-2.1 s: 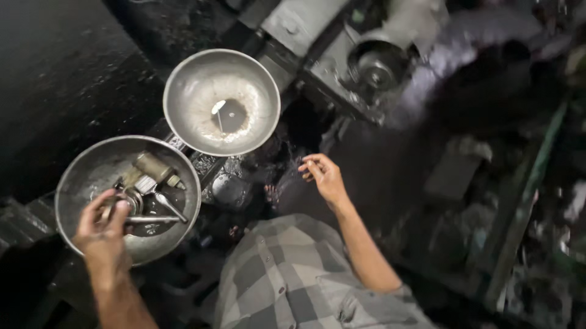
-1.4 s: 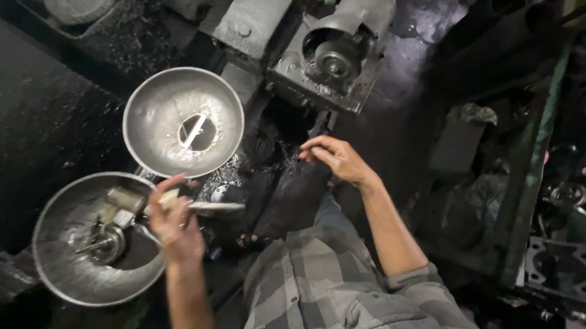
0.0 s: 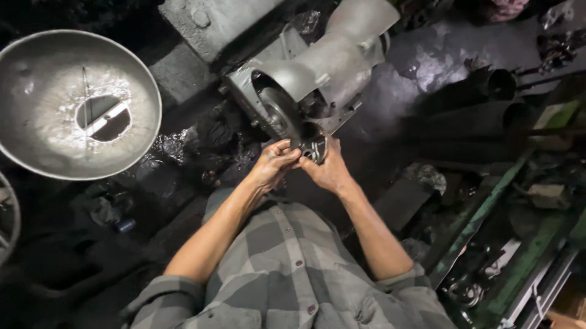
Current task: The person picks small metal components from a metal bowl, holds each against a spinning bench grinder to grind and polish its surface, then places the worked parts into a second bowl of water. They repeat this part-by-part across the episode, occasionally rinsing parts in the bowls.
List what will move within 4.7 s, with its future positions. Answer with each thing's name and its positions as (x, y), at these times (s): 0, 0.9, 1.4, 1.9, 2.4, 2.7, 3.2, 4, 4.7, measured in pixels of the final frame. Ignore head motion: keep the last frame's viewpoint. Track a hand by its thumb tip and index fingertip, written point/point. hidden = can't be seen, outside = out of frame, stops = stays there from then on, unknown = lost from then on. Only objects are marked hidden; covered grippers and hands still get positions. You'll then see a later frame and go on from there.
steel crankshaft half (disc with shaft): (311, 150) (284, 162) (288, 141) (289, 139) (280, 135) (265, 159) (280, 131) (321, 151) (282, 135)
left hand: (301, 148)/(306, 142) (268, 175)/(270, 153) (279, 149)/(288, 140) (282, 140)/(291, 133) (269, 148)/(279, 128) (255, 170)/(261, 146) (272, 136)/(282, 134) (303, 146)/(311, 146) (266, 145)/(279, 136)
right hand: (302, 160)/(309, 131) (284, 172)/(272, 161) (291, 146)/(276, 141) (290, 140)/(275, 139) (280, 142)/(265, 141) (267, 174)/(256, 155) (281, 137)/(265, 136) (308, 162)/(308, 144) (280, 144)/(270, 143)

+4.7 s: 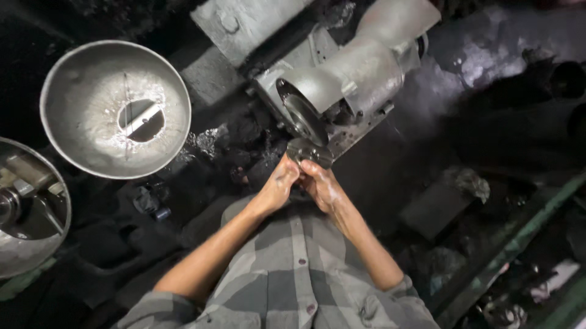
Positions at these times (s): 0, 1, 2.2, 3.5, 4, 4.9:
steel crankshaft half (disc with shaft): (309, 153) (337, 173) (334, 164) (339, 163) (328, 154) (313, 145)
left hand: (293, 165)/(306, 153) (317, 164)/(335, 170) (310, 158)/(318, 171) (318, 157)/(306, 140) (315, 157)/(320, 158) (307, 144)/(309, 150)
right hand: (306, 162)/(296, 158) (333, 187)/(323, 172) (334, 179)/(333, 156) (327, 182)/(330, 158) (318, 164)/(314, 156) (307, 162)/(298, 146)

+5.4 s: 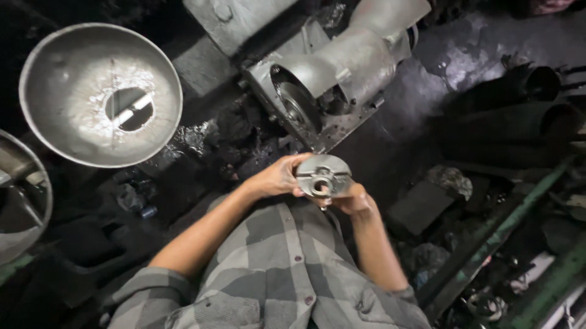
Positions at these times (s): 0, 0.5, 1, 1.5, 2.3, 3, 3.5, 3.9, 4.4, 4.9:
steel crankshaft half (disc with shaft): (323, 176) (317, 141) (316, 138) (314, 147) (319, 141) (317, 141) (319, 139) (327, 175) (328, 140) (327, 138)
left hand: (307, 199)/(325, 165) (301, 142)/(307, 138) (306, 141)/(307, 144) (296, 152)/(307, 149) (304, 143)/(312, 153) (306, 146)/(311, 147) (310, 145)/(311, 149) (304, 185)/(322, 155) (307, 148)/(315, 152) (312, 144)/(320, 145)
right hand: (333, 189)/(308, 178) (314, 147)/(312, 143) (318, 143)/(313, 142) (323, 154)/(304, 160) (324, 147)/(309, 150) (320, 148)/(312, 149) (322, 146)/(317, 149) (328, 189)/(327, 163) (325, 157)/(327, 138) (327, 150)/(322, 129)

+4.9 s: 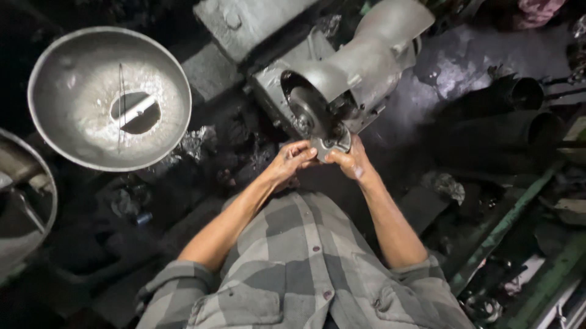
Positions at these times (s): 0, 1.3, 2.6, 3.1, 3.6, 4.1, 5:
steel crankshaft half (disc with shaft): (331, 144) (327, 156) (325, 151) (331, 161) (332, 148) (336, 145) (327, 147)
left hand: (317, 150)/(323, 151) (314, 149)/(312, 160) (308, 144)/(315, 151) (322, 158)/(330, 151) (312, 156)/(320, 157) (320, 145)/(327, 149) (308, 145)/(315, 138)
right hand: (331, 156)/(326, 136) (356, 148)/(322, 158) (353, 140)/(322, 154) (354, 151)/(327, 156) (333, 156)/(329, 144) (335, 151)/(336, 145) (315, 151)/(313, 146)

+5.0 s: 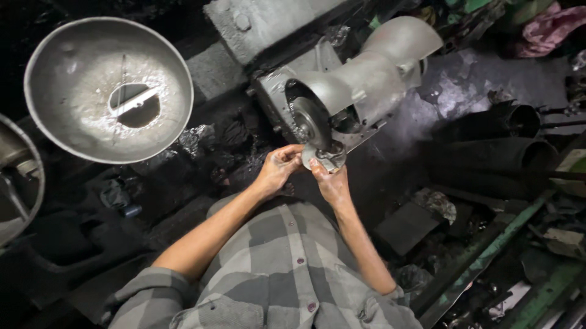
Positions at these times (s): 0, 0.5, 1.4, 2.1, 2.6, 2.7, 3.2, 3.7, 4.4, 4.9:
steel crankshaft half (disc with shaft): (323, 157) (331, 162) (314, 156) (315, 167) (306, 155) (307, 156) (314, 156) (329, 150) (299, 162) (303, 155)
left hand: (305, 154)/(313, 147) (309, 157)/(318, 151) (305, 160)/(309, 157) (301, 180)/(314, 163) (296, 164)/(301, 148) (296, 164)/(304, 149) (299, 163)/(305, 159) (315, 152)/(314, 158) (290, 177)/(289, 166) (297, 162)/(293, 157)
right hand: (311, 161)/(309, 155) (313, 170)/(313, 162) (346, 150)/(305, 158) (349, 157)/(306, 171) (311, 163)/(307, 167) (312, 158)/(307, 162) (313, 160)/(310, 172) (332, 150)/(325, 166) (310, 161)/(306, 173) (314, 156)/(307, 169)

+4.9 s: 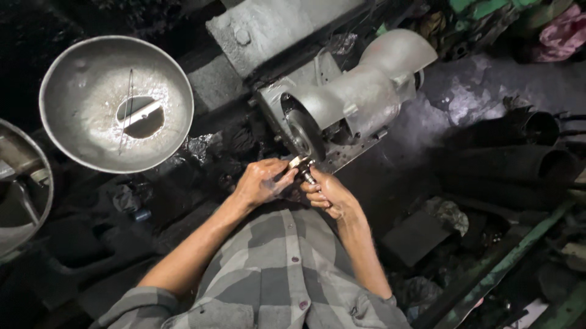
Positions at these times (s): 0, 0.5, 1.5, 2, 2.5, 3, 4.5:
steel crankshaft half (disc with shaft): (300, 165) (306, 167) (293, 168) (301, 167) (310, 172) (297, 172) (303, 180)
left hand: (293, 173)/(290, 167) (302, 171)/(301, 163) (292, 176)/(286, 171) (301, 169)/(298, 166) (303, 186)/(303, 170) (292, 185)/(291, 179) (297, 192)/(300, 178)
right hand: (312, 166)/(305, 179) (321, 166)/(312, 181) (309, 172)/(302, 183) (314, 170)/(308, 181) (318, 175)/(310, 187) (311, 174)/(301, 187) (317, 181)/(312, 198)

